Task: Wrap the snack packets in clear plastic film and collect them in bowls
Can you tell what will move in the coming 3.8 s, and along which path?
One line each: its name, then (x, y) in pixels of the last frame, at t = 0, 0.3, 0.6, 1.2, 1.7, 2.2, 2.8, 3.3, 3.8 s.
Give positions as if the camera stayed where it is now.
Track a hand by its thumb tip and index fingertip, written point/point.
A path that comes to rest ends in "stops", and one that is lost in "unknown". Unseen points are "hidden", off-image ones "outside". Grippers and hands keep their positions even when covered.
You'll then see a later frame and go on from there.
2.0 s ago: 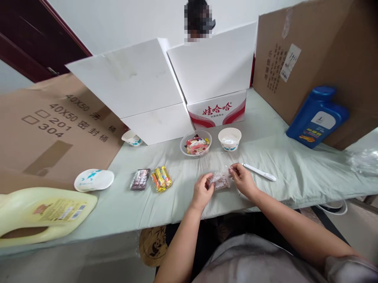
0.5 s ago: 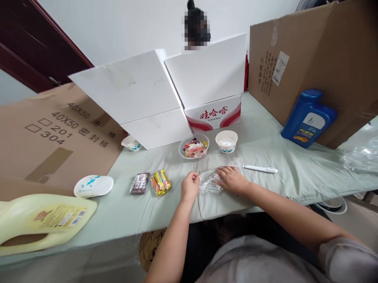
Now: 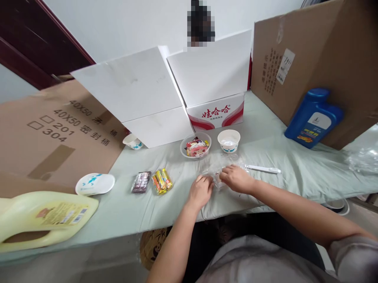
pink and white snack packets: (218, 179) (218, 179) (218, 179) (208, 172) (198, 143) stops
clear plastic film: (216, 181) (221, 193) (222, 197) (223, 193) (223, 193) (220, 190) (219, 188) (217, 188) (226, 182)
left hand: (213, 183)/(216, 181) (217, 193)/(211, 199) (207, 198)/(202, 197) (209, 176)/(206, 165) (213, 163)/(212, 157) (200, 172)/(193, 170) (205, 174)/(199, 171) (193, 171)/(192, 169) (207, 205)/(206, 191)
right hand: (223, 181)/(223, 181) (234, 207)/(233, 203) (241, 200)/(239, 187) (229, 174)/(224, 171) (225, 182)/(223, 167) (223, 182)/(222, 167) (223, 182)/(221, 167) (223, 181)/(223, 166) (243, 179)/(239, 169)

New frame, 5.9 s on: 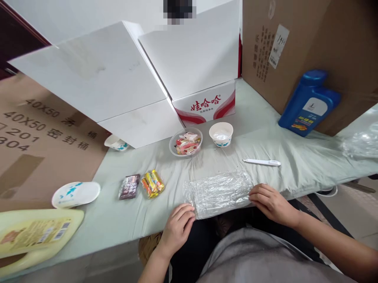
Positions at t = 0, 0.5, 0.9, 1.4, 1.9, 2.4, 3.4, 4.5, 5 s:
clear plastic film: (220, 193) (218, 185) (218, 183) (216, 185) (232, 195) (221, 182) (222, 178) (215, 176) (216, 171)
left hand: (191, 217)/(195, 217) (190, 184)/(191, 183) (192, 180)/(188, 182) (218, 193)/(212, 177) (230, 197)/(225, 185) (221, 201)/(216, 181) (221, 198)/(225, 192) (215, 178)/(221, 168) (214, 176)/(217, 171)
right hand: (255, 200)/(249, 201) (244, 175)/(243, 175) (243, 173)/(244, 173) (223, 209)/(218, 182) (257, 211)/(246, 209) (224, 175)/(220, 176) (215, 163)/(217, 163) (220, 180)/(218, 179) (216, 162)/(218, 162)

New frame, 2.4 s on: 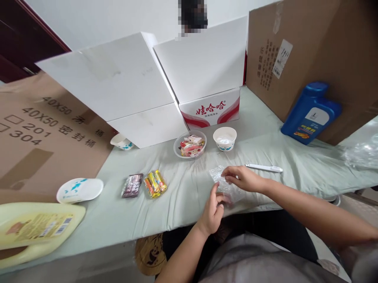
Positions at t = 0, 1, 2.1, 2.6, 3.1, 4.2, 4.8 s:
clear plastic film: (224, 184) (225, 181) (218, 179) (219, 174) (217, 174) (225, 138) (225, 138)
yellow snack sticks: (155, 184) (155, 184) (155, 184) (155, 184) (155, 184) (152, 180) (208, 181)
clear plastic film: hidden hidden hidden hidden hidden (151, 180) (209, 181)
left hand: (222, 205)/(218, 184) (223, 201)/(227, 195) (217, 181)/(223, 171) (216, 179)/(220, 174) (215, 176)/(213, 169) (175, 180)/(167, 174) (195, 180)/(195, 176)
right hand: (227, 178)/(222, 179) (218, 167)/(219, 166) (223, 183)/(220, 182) (219, 165)/(221, 165) (223, 177)/(220, 177) (261, 171)/(258, 166) (261, 171)/(257, 166)

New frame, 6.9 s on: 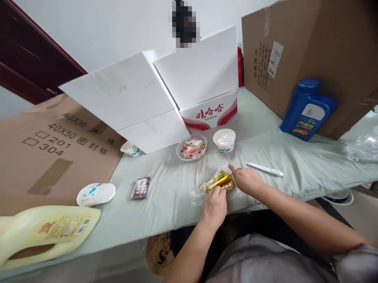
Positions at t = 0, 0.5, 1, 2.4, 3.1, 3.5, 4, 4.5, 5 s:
yellow snack sticks: (219, 182) (218, 177) (171, 140) (186, 143) stops
clear plastic film: (211, 186) (211, 182) (211, 182) (211, 182) (213, 188) (220, 194) (212, 199) stops
left hand: (224, 195)/(228, 193) (218, 187)/(216, 176) (179, 144)/(169, 136) (190, 158)/(192, 154) (199, 217)/(204, 219) (198, 220)/(201, 223) (199, 185)/(196, 183) (189, 182)/(187, 178) (193, 215)/(190, 212)
right hand: (237, 175)/(229, 166) (230, 171)/(223, 166) (227, 172)/(222, 170) (226, 173)/(224, 172) (247, 211)/(238, 203) (256, 196)/(251, 198) (235, 177)/(234, 178) stops

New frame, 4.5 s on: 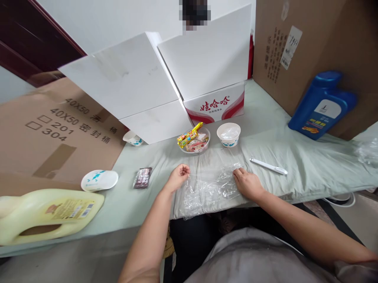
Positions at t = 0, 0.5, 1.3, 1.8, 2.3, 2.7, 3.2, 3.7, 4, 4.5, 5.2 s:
clear plastic film: (210, 191) (212, 192) (218, 182) (216, 183) (219, 183) (224, 185) (224, 182) (231, 183) (240, 195) (238, 182) (239, 183)
left hand: (190, 175)/(188, 171) (193, 207)/(190, 204) (193, 178)/(189, 173) (200, 180)/(199, 176) (202, 212)/(203, 194) (194, 191)/(196, 190) (203, 179)/(199, 171) (220, 194)/(215, 179) (244, 216)/(247, 197) (236, 208)/(233, 183) (235, 185)/(234, 183)
right hand: (236, 175)/(235, 176) (235, 175)/(234, 176) (243, 169)/(240, 169) (230, 179)/(227, 174) (250, 203)/(240, 184) (255, 183)/(251, 183) (245, 179)/(244, 169) (253, 201)/(247, 181) (261, 215)/(253, 216) (235, 166)/(234, 167) (236, 164)/(237, 164)

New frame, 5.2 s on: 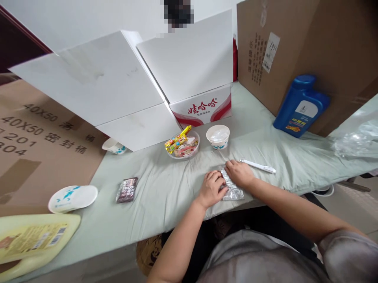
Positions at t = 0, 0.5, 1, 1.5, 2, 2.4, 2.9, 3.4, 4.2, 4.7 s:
clear plastic film: (232, 186) (231, 181) (230, 177) (227, 174) (223, 174) (220, 173) (215, 139) (218, 135) stops
dark brown wrapped snack packets: (127, 189) (127, 189) (127, 189) (127, 189) (127, 189) (127, 189) (127, 189) (127, 189) (215, 181) (213, 183)
white utility knife: (258, 166) (258, 166) (258, 166) (258, 166) (258, 166) (258, 166) (258, 166) (258, 166) (247, 162) (230, 172)
left hand: (228, 187)/(227, 185) (225, 184)/(227, 180) (224, 184)/(228, 182) (220, 181)/(226, 173) (216, 180)/(223, 178) (211, 178)/(216, 178) (211, 178)/(217, 179) (180, 177)/(180, 171) (214, 191)/(213, 182) (208, 188)/(207, 180)
right hand: (228, 165)/(229, 166) (233, 209)/(226, 201) (233, 189)/(228, 191) (228, 166)/(226, 167) (224, 193)/(221, 172) (226, 173)/(218, 171) (210, 143)/(216, 141) (221, 169)/(221, 166) (248, 166)/(243, 159) (239, 175)/(229, 171)

